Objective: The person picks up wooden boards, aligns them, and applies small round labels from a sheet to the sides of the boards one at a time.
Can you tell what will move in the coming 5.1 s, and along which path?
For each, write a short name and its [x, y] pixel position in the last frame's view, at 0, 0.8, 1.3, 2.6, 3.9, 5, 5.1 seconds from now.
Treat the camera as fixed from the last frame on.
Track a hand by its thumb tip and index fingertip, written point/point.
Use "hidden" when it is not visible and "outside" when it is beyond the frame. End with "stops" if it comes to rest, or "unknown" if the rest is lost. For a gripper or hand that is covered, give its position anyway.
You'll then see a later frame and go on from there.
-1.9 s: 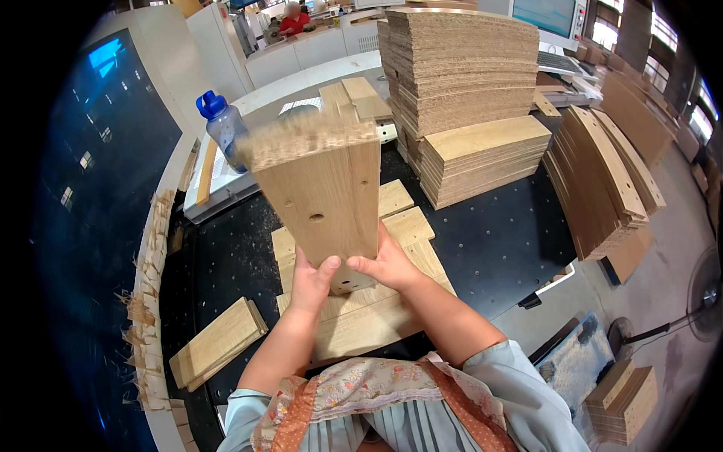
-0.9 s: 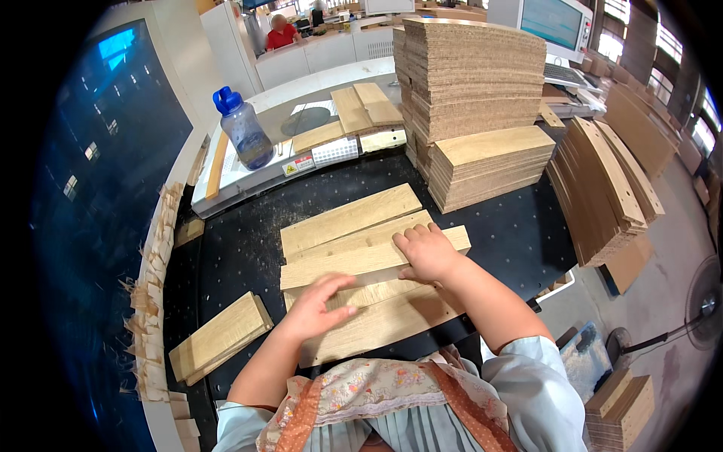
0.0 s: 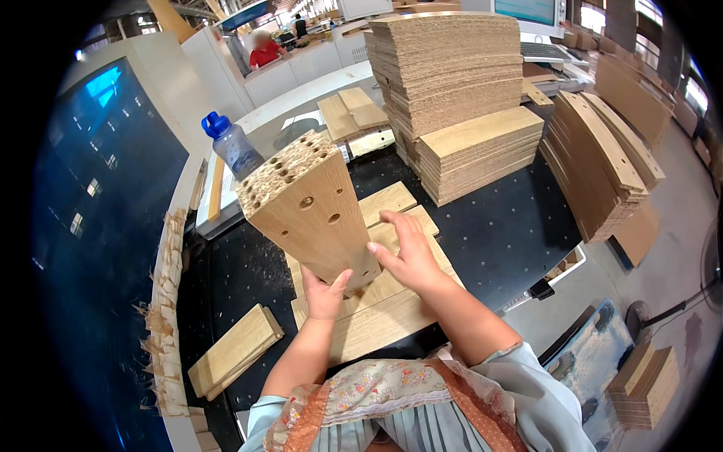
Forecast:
bundle of drilled wooden boards: [316, 220] [321, 210] [308, 209] [501, 201] [668, 172] [610, 131] [611, 131]
left hand: [352, 269]/[315, 243] [357, 265]/[328, 254] [354, 257]/[328, 247] [515, 210]/[513, 202] [619, 224]/[616, 189] [448, 289]/[444, 254] [448, 290]/[444, 254]
right hand: [371, 247]/[382, 211] [365, 295]/[382, 232] [356, 292]/[382, 231] [558, 307]/[550, 274] [688, 255]/[682, 239] [654, 159]/[644, 174] [654, 160]/[648, 178]

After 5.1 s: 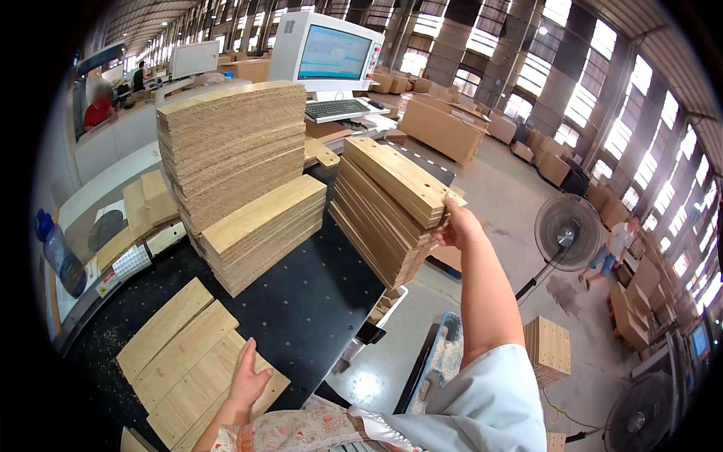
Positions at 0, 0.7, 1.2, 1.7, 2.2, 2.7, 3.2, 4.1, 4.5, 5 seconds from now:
bundle of four drilled wooden boards: [194, 362] [194, 362] [188, 379] [165, 349] [161, 341] [199, 395] [194, 398] [205, 358] [210, 360] [212, 371]
left hand: [269, 373]/[253, 341] [205, 394]/[185, 373] [176, 421]/[149, 408] [147, 386]/[126, 378] [136, 375]/[122, 368] [173, 434]/[147, 421] [163, 440]/[139, 423] [141, 418]/[119, 405] [147, 412]/[121, 399] [175, 422]/[148, 390]
right hand: [448, 194]/[444, 211] [310, 388]/[306, 382] [235, 328]/[235, 301] [219, 310]/[221, 287] [209, 299]/[214, 281] [252, 344]/[253, 316] [249, 348]/[250, 322] [233, 334]/[234, 304] [241, 348]/[233, 310] [214, 358]/[204, 347]

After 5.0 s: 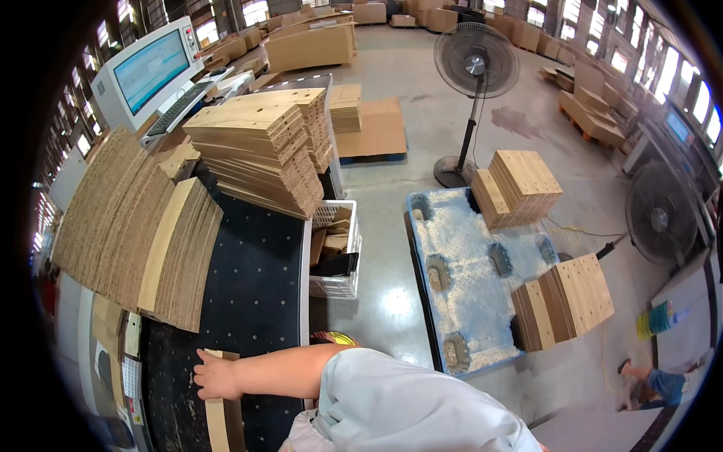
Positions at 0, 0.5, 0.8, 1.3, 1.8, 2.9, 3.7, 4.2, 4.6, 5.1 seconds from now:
bundle of four drilled wooden boards: [224, 409] [229, 414] [229, 413] [230, 416] [232, 415] [233, 411] [231, 396] [233, 400] stops
left hand: outside outside/[208, 451] outside/[202, 446] outside/[199, 444] outside/[200, 444] outside/[206, 441] unknown
right hand: [221, 395]/[210, 393] [232, 411]/[205, 407] [233, 415]/[204, 411] [242, 418]/[218, 423] [248, 419]/[232, 429] [254, 409]/[241, 414] [249, 396]/[244, 399] [254, 398]/[251, 401] stops

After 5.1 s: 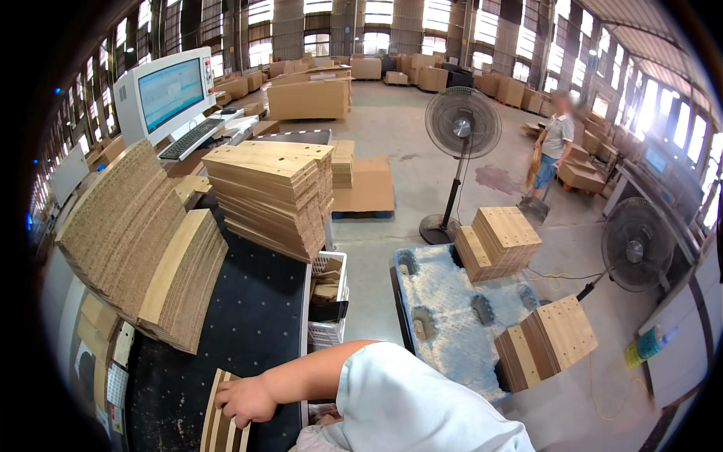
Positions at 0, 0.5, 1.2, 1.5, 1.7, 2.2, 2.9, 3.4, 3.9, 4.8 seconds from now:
bundle of four drilled wooden boards: [226, 424] [225, 425] [226, 427] [227, 429] [227, 429] [230, 451] outside outside outside hidden
right hand: [252, 422]/[249, 424] [253, 420]/[247, 424] [255, 421]/[244, 423] [257, 421]/[246, 422] [258, 420]/[246, 423] [269, 414]/[254, 426] [272, 416]/[264, 417] [276, 419]/[267, 421] [274, 433]/[251, 443] outside/[172, 446]

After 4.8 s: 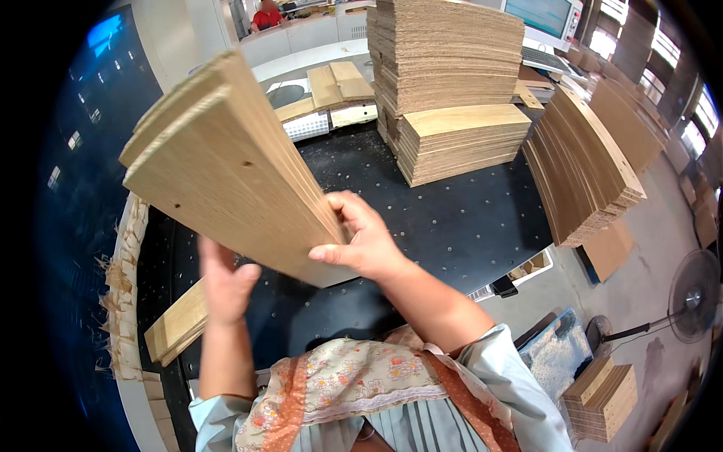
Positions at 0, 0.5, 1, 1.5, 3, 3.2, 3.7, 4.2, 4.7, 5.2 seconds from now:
bundle of four drilled wooden boards: [243, 175] [288, 184] [286, 203] [288, 220] [277, 207] [289, 206] [317, 199] [341, 294] [335, 296] [327, 248]
left hand: [247, 267]/[218, 212] [301, 251]/[283, 217] [315, 265]/[295, 233] [128, 302]/[119, 264] [315, 277]/[298, 249] [318, 277]/[302, 249] [323, 275]/[299, 247] [319, 317]/[310, 289] [307, 313]/[308, 282] [312, 261]/[326, 252]
right hand: [312, 260]/[317, 210] [326, 255]/[333, 220] [324, 270]/[333, 224] [356, 233]/[364, 178] [320, 272]/[324, 231] [322, 275]/[328, 233] [338, 266]/[337, 233] [491, 236]/[480, 232] [411, 314]/[399, 276] [410, 299]/[380, 280]

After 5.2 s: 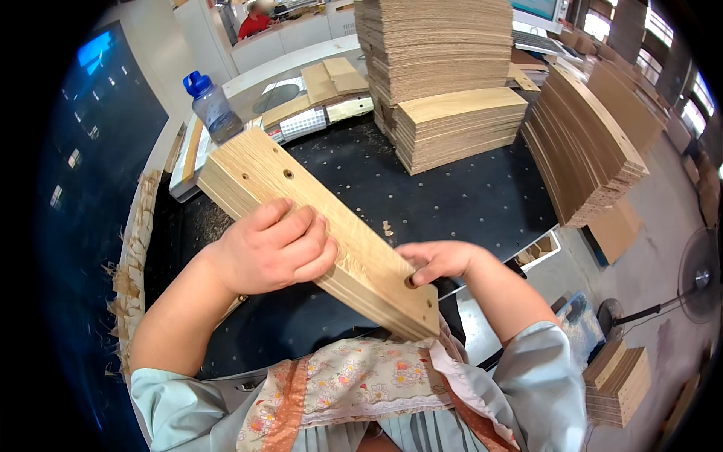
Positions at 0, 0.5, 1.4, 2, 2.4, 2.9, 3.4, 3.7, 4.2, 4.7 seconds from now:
bundle of four drilled wooden boards: [328, 237] [397, 225] [651, 160] [610, 120] [612, 121] [614, 126] [613, 123] stops
left hand: [312, 249]/[325, 239] [402, 229]/[417, 234] [459, 300]/[483, 276] [461, 295]/[471, 280] [462, 298]/[472, 283] [465, 297]/[473, 282] [465, 297]/[474, 281] [465, 298]/[473, 283] [458, 297]/[474, 283] [473, 280]/[480, 257]
right hand: [414, 285]/[384, 269] [486, 303]/[453, 291] [678, 227]/[673, 218] [651, 146]/[643, 146] [655, 148]/[640, 155] [655, 166]/[644, 176] [645, 155]/[633, 169] [644, 157]/[634, 167] [555, 277]/[547, 278] [529, 301]/[530, 300]

